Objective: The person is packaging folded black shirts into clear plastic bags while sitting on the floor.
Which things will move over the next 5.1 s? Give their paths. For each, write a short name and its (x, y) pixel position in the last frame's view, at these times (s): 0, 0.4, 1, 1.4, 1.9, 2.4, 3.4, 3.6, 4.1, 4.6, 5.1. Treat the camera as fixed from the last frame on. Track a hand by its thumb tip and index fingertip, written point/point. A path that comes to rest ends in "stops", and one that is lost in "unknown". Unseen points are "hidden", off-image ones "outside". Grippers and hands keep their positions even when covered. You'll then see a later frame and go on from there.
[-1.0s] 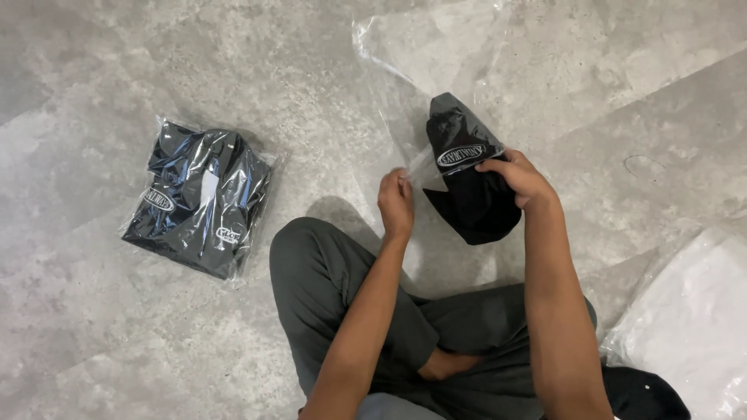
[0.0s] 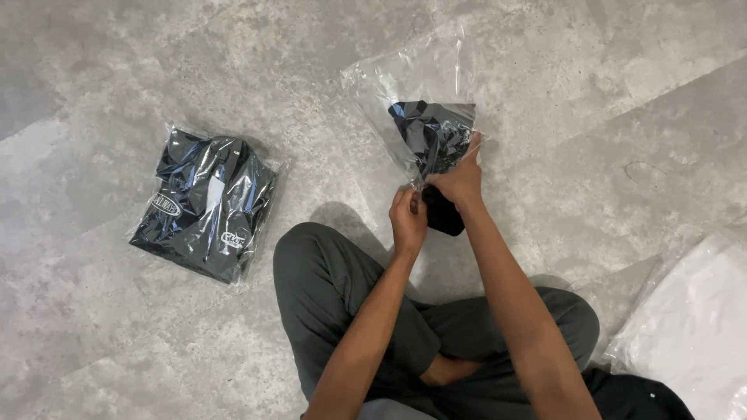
folded black shirt: (439, 157) (428, 121) (440, 121) (419, 90) (423, 99) (422, 97) (426, 106) (433, 115) (434, 118) stops
clear plastic bag: (420, 107) (410, 119) (432, 119) (418, 107) (424, 113) (423, 114) (432, 125) (436, 134) stops
left hand: (419, 201)/(422, 198) (416, 199)/(418, 196) (427, 203)/(426, 193) (415, 198)/(414, 189) (413, 201)/(410, 193) (411, 205)/(409, 202) (394, 210)/(388, 205) (387, 216)/(377, 205) (419, 206)/(424, 177) (395, 203)/(404, 195) (380, 223)/(396, 207)
right hand: (427, 175)/(482, 131) (419, 117)/(448, 100) (449, 113)/(473, 110) (413, 97)/(452, 59) (399, 143)/(430, 93) (407, 138)/(428, 100) (512, 182)/(510, 183) (506, 205)/(507, 203) (487, 188)/(492, 177) (491, 195)/(488, 195) (509, 205)/(492, 198)

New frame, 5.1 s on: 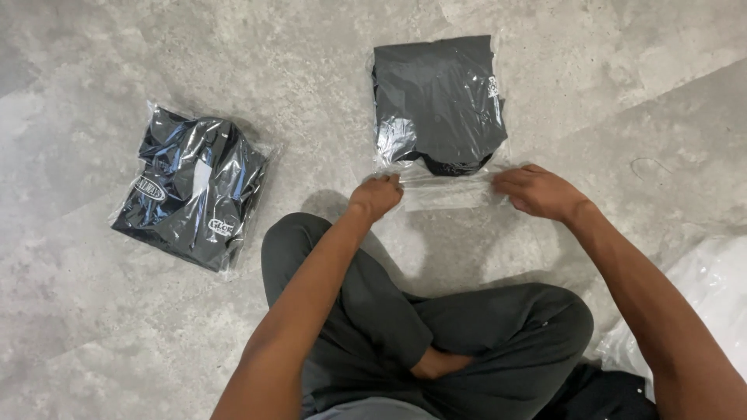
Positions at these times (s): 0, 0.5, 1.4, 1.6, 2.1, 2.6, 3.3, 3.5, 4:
folded black shirt: (438, 105) (439, 102) (438, 101) (438, 99) (436, 96) (436, 90) stops
clear plastic bag: (439, 117) (440, 109) (439, 102) (438, 100) (436, 97) (436, 90) stops
left hand: (376, 209)/(393, 193) (390, 193)/(382, 190) (381, 145)/(376, 140) (377, 144)/(374, 134) (447, 133)/(438, 88) (442, 122)/(438, 80) (442, 116)/(440, 76) stops
right hand: (510, 195)/(493, 187) (514, 181)/(514, 182) (511, 138)/(524, 126) (520, 118)/(527, 105) (451, 129)/(452, 88) (447, 122)/(450, 81) stops

